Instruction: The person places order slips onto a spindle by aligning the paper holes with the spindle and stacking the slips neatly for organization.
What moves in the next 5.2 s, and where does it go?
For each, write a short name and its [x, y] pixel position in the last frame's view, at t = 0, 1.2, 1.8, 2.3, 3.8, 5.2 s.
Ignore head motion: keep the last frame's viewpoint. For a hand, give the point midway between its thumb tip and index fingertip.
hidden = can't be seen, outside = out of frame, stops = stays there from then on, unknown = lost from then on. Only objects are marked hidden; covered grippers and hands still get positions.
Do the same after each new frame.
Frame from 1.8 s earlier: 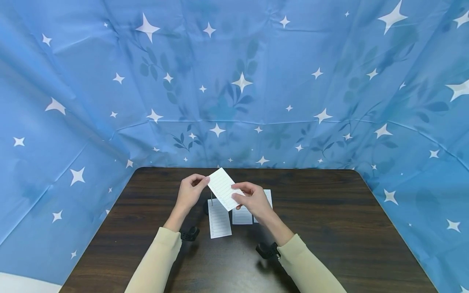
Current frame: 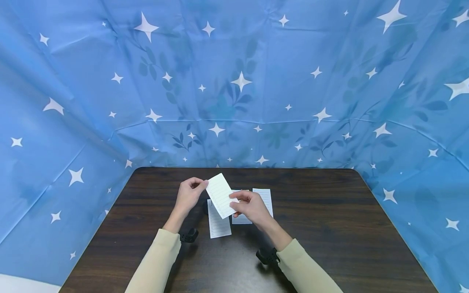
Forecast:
white lined order slip: [222, 195] [222, 198] [222, 201] [222, 203] [223, 212] [223, 216]
left hand: [210, 183] [210, 185] [211, 189] [210, 192] [212, 201] [213, 204]
right hand: [233, 202] [232, 204] [233, 207] [233, 210] [233, 216] [234, 222]

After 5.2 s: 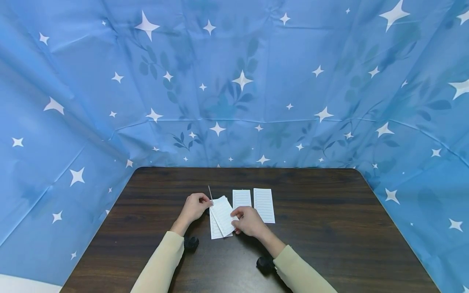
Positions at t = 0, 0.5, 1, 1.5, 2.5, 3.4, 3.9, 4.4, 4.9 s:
right hand: [235, 222] [238, 224] [245, 221] [252, 216] [267, 210] [269, 212] stops

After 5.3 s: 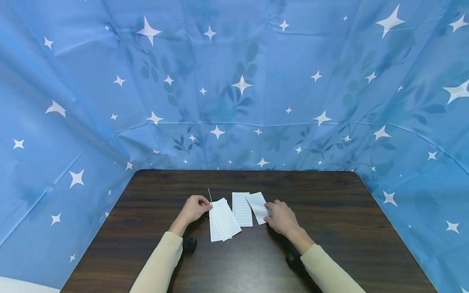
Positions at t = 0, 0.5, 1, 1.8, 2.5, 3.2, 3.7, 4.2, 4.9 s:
white lined order slip: [259, 208] [260, 208] [260, 208] [262, 212] [261, 208] [261, 204] [258, 201] [254, 199] [252, 195]
right hand: [268, 214] [272, 212] [272, 211] [272, 212] [271, 210] [270, 205] [267, 202] [265, 200] [262, 196]

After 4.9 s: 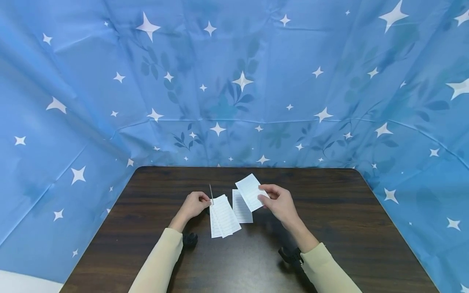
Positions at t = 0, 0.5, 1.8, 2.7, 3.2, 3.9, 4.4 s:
white lined order slip: [251, 192] [249, 189] [238, 185] [235, 187] [232, 187] [227, 186] [224, 187]
left hand: [214, 203] [213, 203] [213, 203] [209, 194] [208, 184] [210, 179] [210, 178]
right hand: [262, 194] [260, 191] [250, 187] [245, 187] [243, 187] [239, 186] [236, 187]

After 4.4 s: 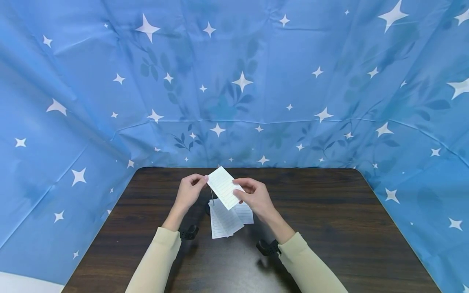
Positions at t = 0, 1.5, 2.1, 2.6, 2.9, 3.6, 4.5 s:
white lined order slip: [225, 188] [223, 192] [223, 193] [224, 195] [224, 197] [224, 202] [224, 207]
left hand: [211, 179] [210, 182] [210, 182] [211, 185] [211, 186] [212, 190] [213, 196]
right hand: [236, 188] [237, 197] [236, 198] [236, 199] [236, 201] [236, 206] [236, 212]

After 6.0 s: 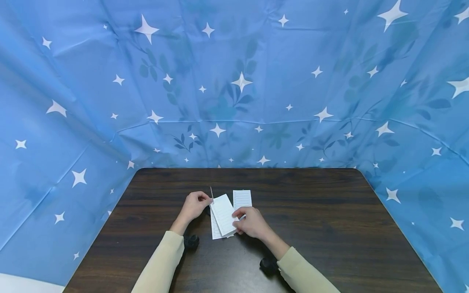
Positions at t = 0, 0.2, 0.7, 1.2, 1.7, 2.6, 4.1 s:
right hand: [236, 222] [236, 223] [235, 225] [236, 227] [238, 226] [244, 219] [250, 213]

